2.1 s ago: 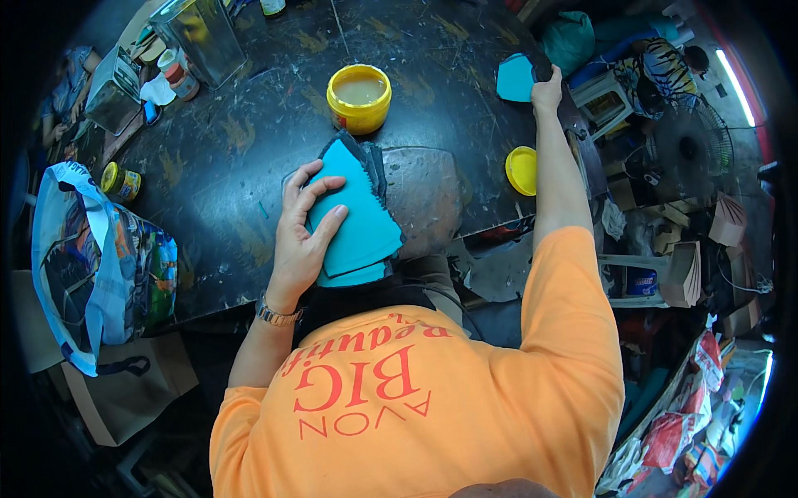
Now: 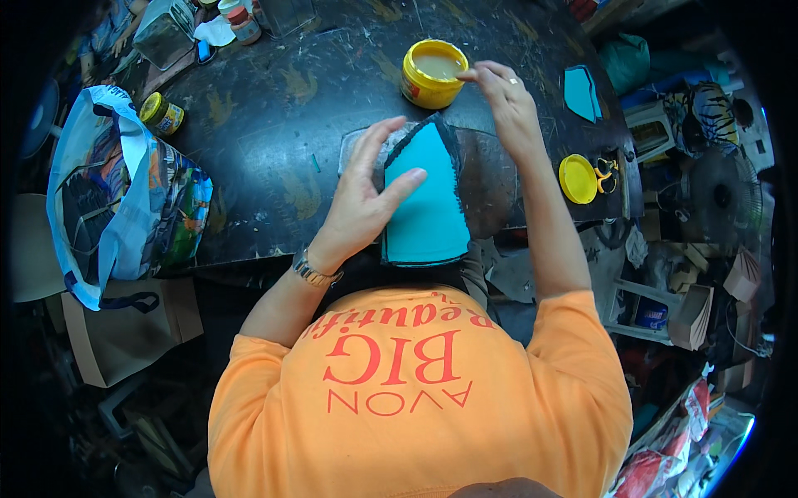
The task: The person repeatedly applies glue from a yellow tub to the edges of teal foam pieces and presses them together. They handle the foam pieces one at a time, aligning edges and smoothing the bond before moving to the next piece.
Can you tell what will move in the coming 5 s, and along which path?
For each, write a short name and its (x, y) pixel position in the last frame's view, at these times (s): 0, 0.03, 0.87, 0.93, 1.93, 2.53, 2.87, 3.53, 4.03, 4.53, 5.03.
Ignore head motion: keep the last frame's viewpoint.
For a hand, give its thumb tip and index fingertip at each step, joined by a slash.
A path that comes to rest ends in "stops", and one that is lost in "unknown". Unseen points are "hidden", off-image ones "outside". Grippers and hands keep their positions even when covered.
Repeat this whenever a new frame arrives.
teal foam piece: (424, 199) (424, 199) (424, 199) (424, 199) (424, 199) (424, 199) (424, 199) (424, 199) (421, 186) (555, 95) (566, 88)
left hand: (413, 175)/(394, 123) (418, 176)/(401, 124) (426, 185)/(425, 138) (427, 185)/(426, 139) (426, 183)/(423, 138) (427, 184)/(424, 139) (426, 183)/(425, 139) (425, 183)/(422, 135) (417, 189)/(394, 131) (419, 202)/(414, 148) (417, 201)/(422, 167)
right hand: (480, 76)/(462, 74) (471, 70)/(457, 68) (472, 104)/(455, 109) (474, 111)/(448, 114) (482, 141)/(447, 134) (471, 180)/(445, 157) (483, 165)/(450, 152) (464, 205)/(447, 169) (448, 236)/(513, 152) (571, 109)/(603, 90) (581, 97)/(604, 87)

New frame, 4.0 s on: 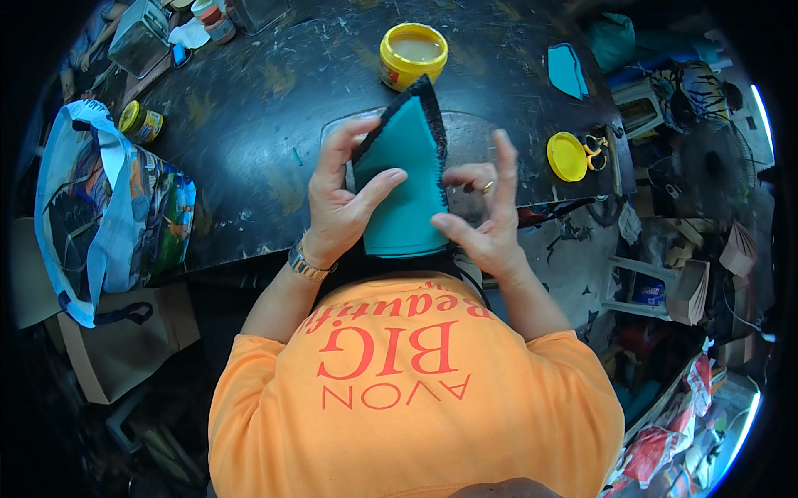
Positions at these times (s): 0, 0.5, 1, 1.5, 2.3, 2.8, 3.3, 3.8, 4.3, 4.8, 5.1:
teal foam piece: (404, 172) (539, 73) (550, 67) (545, 65) stops
left hand: (401, 176)/(373, 117) (404, 188)/(394, 133) (402, 188)/(404, 153) (406, 189)/(408, 156) (404, 188)/(404, 137) (409, 191)/(406, 145) stops
right hand: (436, 221)/(498, 132) (556, 87)/(589, 67) (566, 75)/(589, 64) (547, 60)/(572, 41) (457, 158)/(468, 103) (417, 39)/(425, 36) (440, 82)/(444, 76) (440, 116)/(416, 109) (473, 167)/(440, 158) (425, 120)/(407, 108) (451, 169)/(428, 149)

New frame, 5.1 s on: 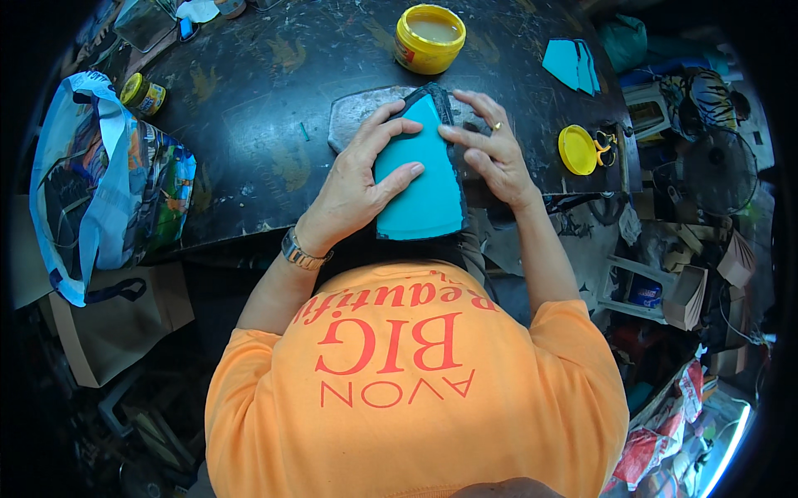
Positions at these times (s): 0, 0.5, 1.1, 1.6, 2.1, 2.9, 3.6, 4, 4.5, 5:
teal foam piece: (419, 172) (419, 172) (418, 174) (416, 174) (423, 171) (555, 58) (551, 54) (559, 55) (566, 56) (569, 55)
left hand: (418, 170)/(416, 128) (422, 156)/(413, 126) (424, 157)/(400, 107) (419, 153)/(405, 114) (412, 147)/(403, 114) (403, 157)/(407, 125) (403, 159)/(406, 127) unknown
right hand: (465, 152)/(442, 131) (450, 103)/(428, 89) (475, 184)/(454, 150) (456, 210)/(476, 156) (464, 204)/(487, 146) (570, 71)/(587, 58) (530, 67)/(552, 50) (540, 67)/(559, 53) (553, 73)/(567, 55) (546, 55)/(582, 39)

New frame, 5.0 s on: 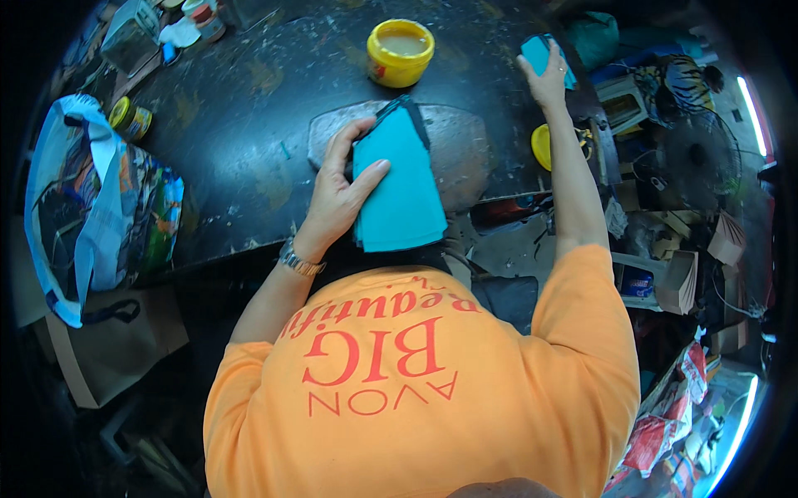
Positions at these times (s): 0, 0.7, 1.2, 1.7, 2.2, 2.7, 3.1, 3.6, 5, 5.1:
teal foam piece: (398, 183) (394, 161) (391, 160) (391, 161) (396, 173) stops
stack of teal foam pieces: (398, 186) (395, 164) (391, 162) (391, 164) (396, 175) stops
left hand: (384, 166)/(373, 123) (388, 152)/(358, 111) (403, 234)/(347, 126) (400, 227)/(353, 123) (386, 260)/(351, 133) (390, 170)/(372, 114) (393, 165)/(365, 109) (397, 149)/(387, 101) outside outside
right hand: (515, 58)/(549, 39) (437, 135)/(446, 110) (418, 90)/(445, 67) (427, 94)/(442, 74) (459, 113)/(466, 85) (447, 149)/(448, 110) (477, 87)/(455, 76) (392, 34)/(410, 38) (420, 90)/(433, 60) (424, 89)/(437, 61)

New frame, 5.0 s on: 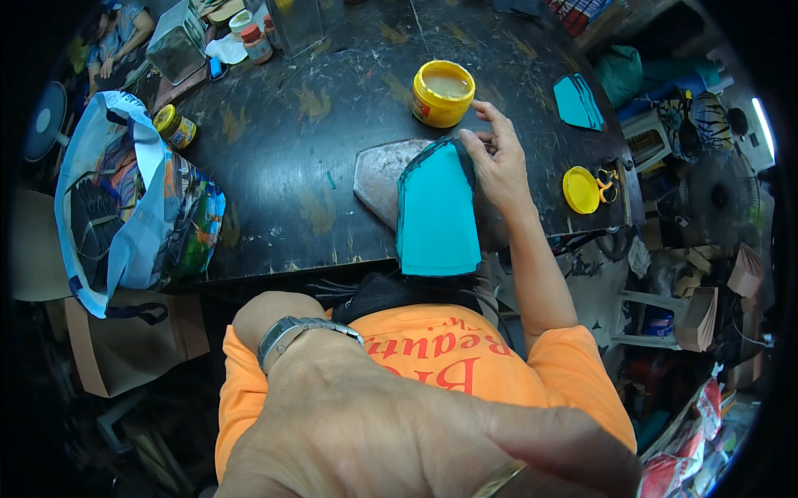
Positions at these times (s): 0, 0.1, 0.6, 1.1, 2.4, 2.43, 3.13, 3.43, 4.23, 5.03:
teal foam piece: (439, 210) (439, 210) (439, 210) (439, 210) (439, 210) (439, 210) (439, 210) (437, 213) (436, 206) (560, 102)
left hand: outside outside (392, 441)/(501, 347) (451, 223)/(441, 160) (443, 214)/(430, 160) (443, 214)/(431, 160) (441, 210)/(419, 153) (440, 210)/(418, 159) (430, 214)/(403, 163) (428, 215)/(424, 179)
right hand: (461, 132)/(474, 103) (465, 132)/(477, 104) (525, 141)/(505, 124) (486, 176)/(485, 143) (489, 187)/(473, 172) (487, 180)/(470, 164) (487, 208)/(462, 194) (494, 210)/(522, 163) (459, 238)/(507, 180) (576, 107)/(595, 86)

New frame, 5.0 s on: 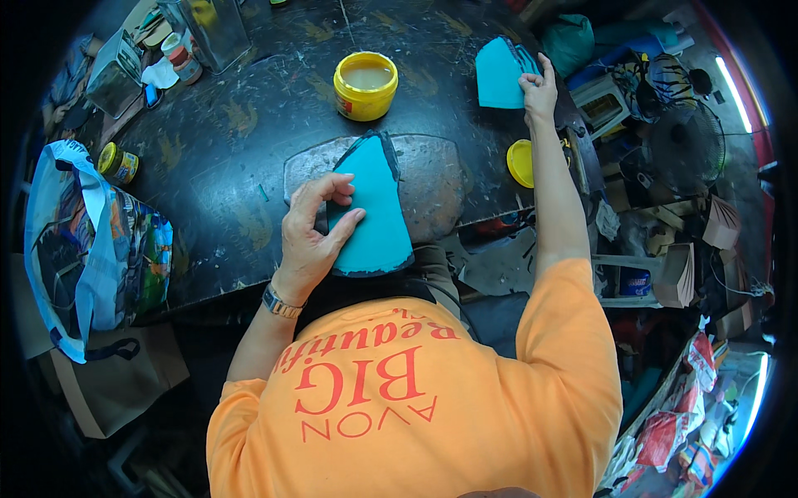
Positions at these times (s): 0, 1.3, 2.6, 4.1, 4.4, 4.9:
teal foam piece: (370, 209) (370, 209) (370, 209) (370, 206) (368, 214) (392, 176)
left hand: (360, 214)/(349, 179) (375, 206)/(362, 165) (370, 205)/(359, 164) (367, 202)/(342, 160) (362, 208)/(334, 186) (362, 208)/(341, 187)
right hand: (518, 79)/(536, 55) (391, 70)/(387, 56) (421, 177)/(394, 160) (431, 206)/(457, 147) (406, 238)/(448, 163) (442, 188)/(480, 129)

